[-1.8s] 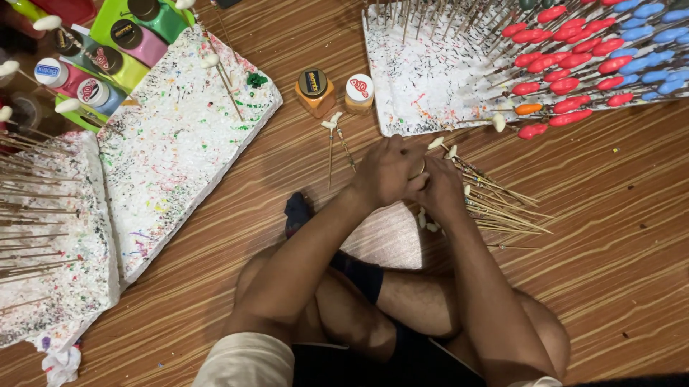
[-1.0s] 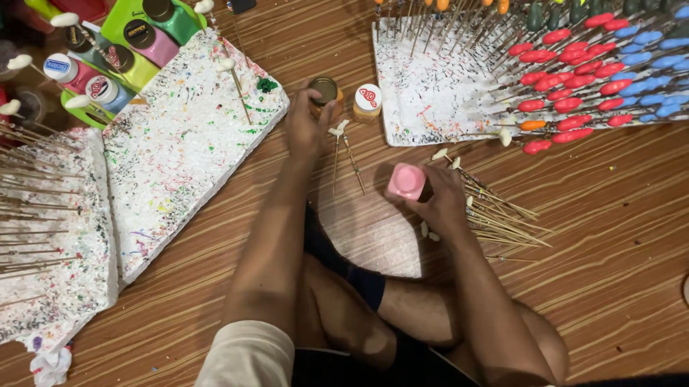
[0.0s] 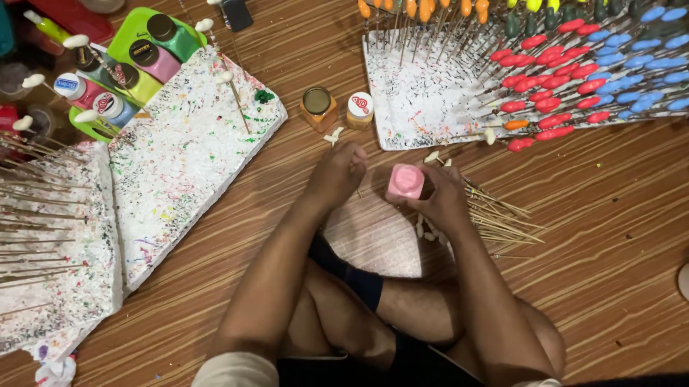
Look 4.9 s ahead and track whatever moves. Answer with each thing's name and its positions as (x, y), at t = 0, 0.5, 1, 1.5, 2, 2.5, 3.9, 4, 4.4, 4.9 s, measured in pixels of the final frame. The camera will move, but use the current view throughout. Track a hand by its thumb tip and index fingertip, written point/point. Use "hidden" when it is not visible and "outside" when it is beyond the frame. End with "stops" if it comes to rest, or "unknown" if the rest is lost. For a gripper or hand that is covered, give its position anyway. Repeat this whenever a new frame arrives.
pink paint jar: (406, 182) (408, 183) (409, 182) (409, 179) (406, 182) (402, 184) (399, 173) stops
left hand: (363, 168)/(364, 160) (349, 167)/(339, 158) (351, 171)/(340, 165) (353, 176)/(343, 165) (383, 211)/(396, 159) (392, 206)/(406, 168) (392, 195)/(392, 162) (392, 194)/(392, 161) (396, 190)/(389, 160) (391, 195)/(387, 164)
right hand: (401, 204)/(417, 169) (402, 206)/(419, 170) (406, 203)/(419, 170) (404, 201)/(424, 169) (399, 202)/(420, 170) (395, 208)/(413, 171) (464, 142)/(457, 139) (462, 141)/(455, 138) (463, 143)/(457, 141) (465, 142)/(466, 139)

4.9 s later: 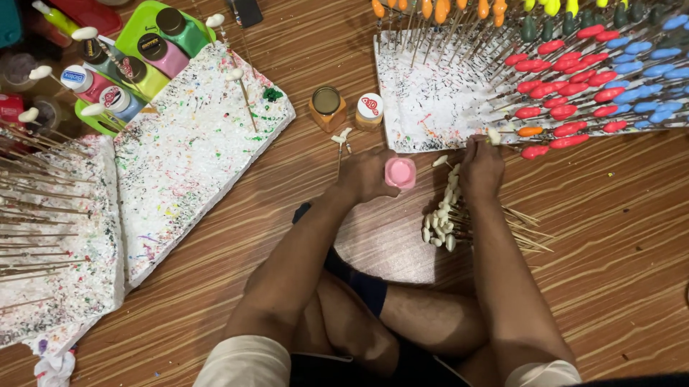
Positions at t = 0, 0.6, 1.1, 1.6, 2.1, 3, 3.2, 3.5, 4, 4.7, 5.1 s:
pink paint jar: (401, 173) (401, 174) (406, 174) (408, 175) (407, 173) (408, 174) (410, 175) (406, 176) (410, 181) stops
yellow-marked skewer with white figure: (490, 137) (455, 161) (420, 173) (419, 161) (475, 135) (418, 169) (429, 155) (477, 138) (463, 193) (468, 193) (471, 192)
left hand: (397, 195)/(393, 164) (397, 194)/(403, 162) (400, 194)/(406, 159) (402, 192)/(407, 160) (402, 192)/(402, 161) (413, 196)/(410, 157) (413, 196)/(409, 158) (410, 201)/(409, 156) (408, 200)/(411, 163) (407, 197)/(404, 172) (406, 196)/(404, 172)
right hand: (472, 144)/(472, 141) (429, 165)/(428, 166) (419, 174)/(415, 168) (421, 170)/(423, 167) (442, 150)/(438, 154) (426, 166)/(419, 167) (431, 170)/(433, 175) (446, 150)/(441, 158) (441, 186)/(439, 181) (448, 183)/(440, 175) (450, 184)/(443, 176)

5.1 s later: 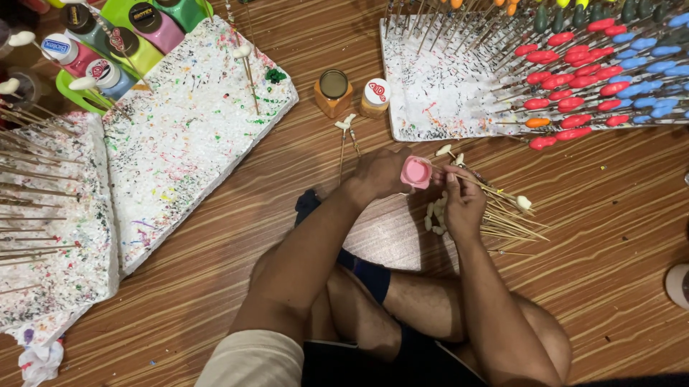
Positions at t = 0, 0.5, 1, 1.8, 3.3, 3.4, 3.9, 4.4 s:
yellow-marked skewer with white figure: (478, 184) (486, 179) (473, 183) (475, 173) (467, 152) (469, 153) (475, 156) (483, 111)
right hand: (454, 175)/(447, 167) (469, 172)/(463, 166) (443, 174)/(437, 165) (448, 170)/(443, 163) (453, 143)/(450, 141) (457, 145)/(452, 144) (461, 144)/(457, 146) (459, 117)/(461, 123)

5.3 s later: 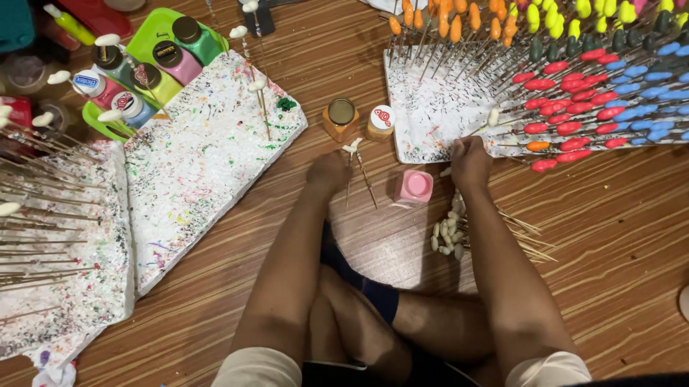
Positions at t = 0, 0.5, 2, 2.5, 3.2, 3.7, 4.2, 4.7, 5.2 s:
skewer with small bird figure: (349, 177) (349, 177) (375, 149) (388, 164) (453, 179) (432, 185) (432, 187) (431, 185) (449, 196)
dark-stained skewer with white figure: (366, 177) (361, 158) (387, 221) (392, 237) stops
left hand: (350, 169)/(337, 164) (349, 165)/(342, 163) (381, 136)/(384, 153) (382, 143)/(415, 160) (417, 176)/(427, 197) (402, 203)/(407, 172) (406, 202)/(413, 169) (400, 201)/(399, 167) (410, 198)/(413, 199)
right hand: (456, 143)/(461, 146) (471, 205)/(475, 195) (372, 216)/(376, 208) (396, 200)/(397, 196) (484, 188)/(469, 179) (443, 185)/(433, 191) (435, 183)/(430, 194) (433, 184)/(428, 194) (444, 188)/(435, 198)

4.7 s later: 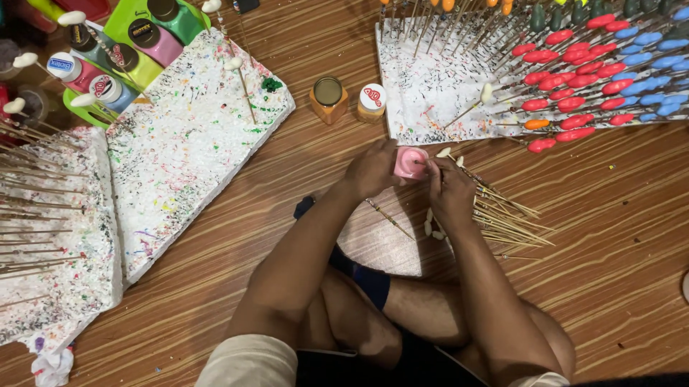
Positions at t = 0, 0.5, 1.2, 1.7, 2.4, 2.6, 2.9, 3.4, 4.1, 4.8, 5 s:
skewer with small bird figure: (427, 164) (446, 175) (436, 193) (429, 180) (428, 177) (434, 168) stops
left hand: (397, 182)/(396, 147) (407, 179)/(411, 180) (420, 175)/(424, 177) (412, 193)/(410, 199) (397, 180)/(403, 150) stops
right hand: (430, 163)/(426, 174) (443, 168)/(433, 178) (447, 199)/(441, 190) (429, 188)/(425, 169) (429, 191)/(427, 183) (436, 188)/(433, 173) (437, 186)/(434, 170) (435, 185)/(432, 167) (428, 191)/(424, 172) (435, 184)/(433, 166) (432, 190)/(426, 170)

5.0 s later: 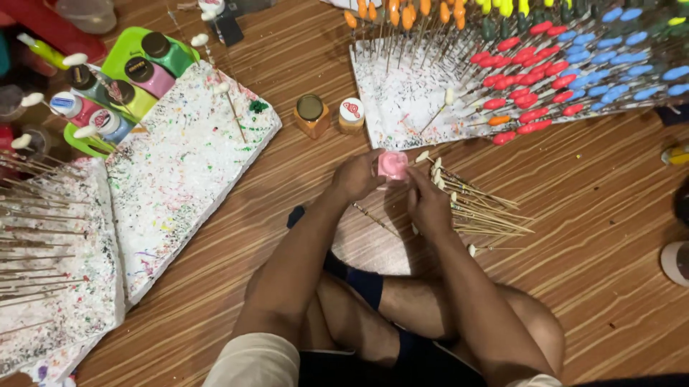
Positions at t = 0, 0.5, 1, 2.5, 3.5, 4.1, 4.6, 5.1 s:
yellow-marked skewer with white figure: (436, 114) (436, 114) (436, 114) (436, 114) (436, 114) (436, 114) (436, 114) (443, 90)
left hand: (381, 181)/(381, 154) (381, 180)/(381, 155) (381, 181)/(381, 154) (380, 178)/(380, 151) (382, 178)/(380, 150) (395, 176)/(390, 171) (390, 148)/(403, 148) (400, 150)/(416, 149)
right hand: (414, 189)/(406, 170) (411, 186)/(405, 170) (416, 182)/(410, 166) (410, 188)/(401, 169) (407, 185)/(404, 170) (405, 180)/(412, 158) (428, 139)/(437, 130) (431, 114)/(426, 114)

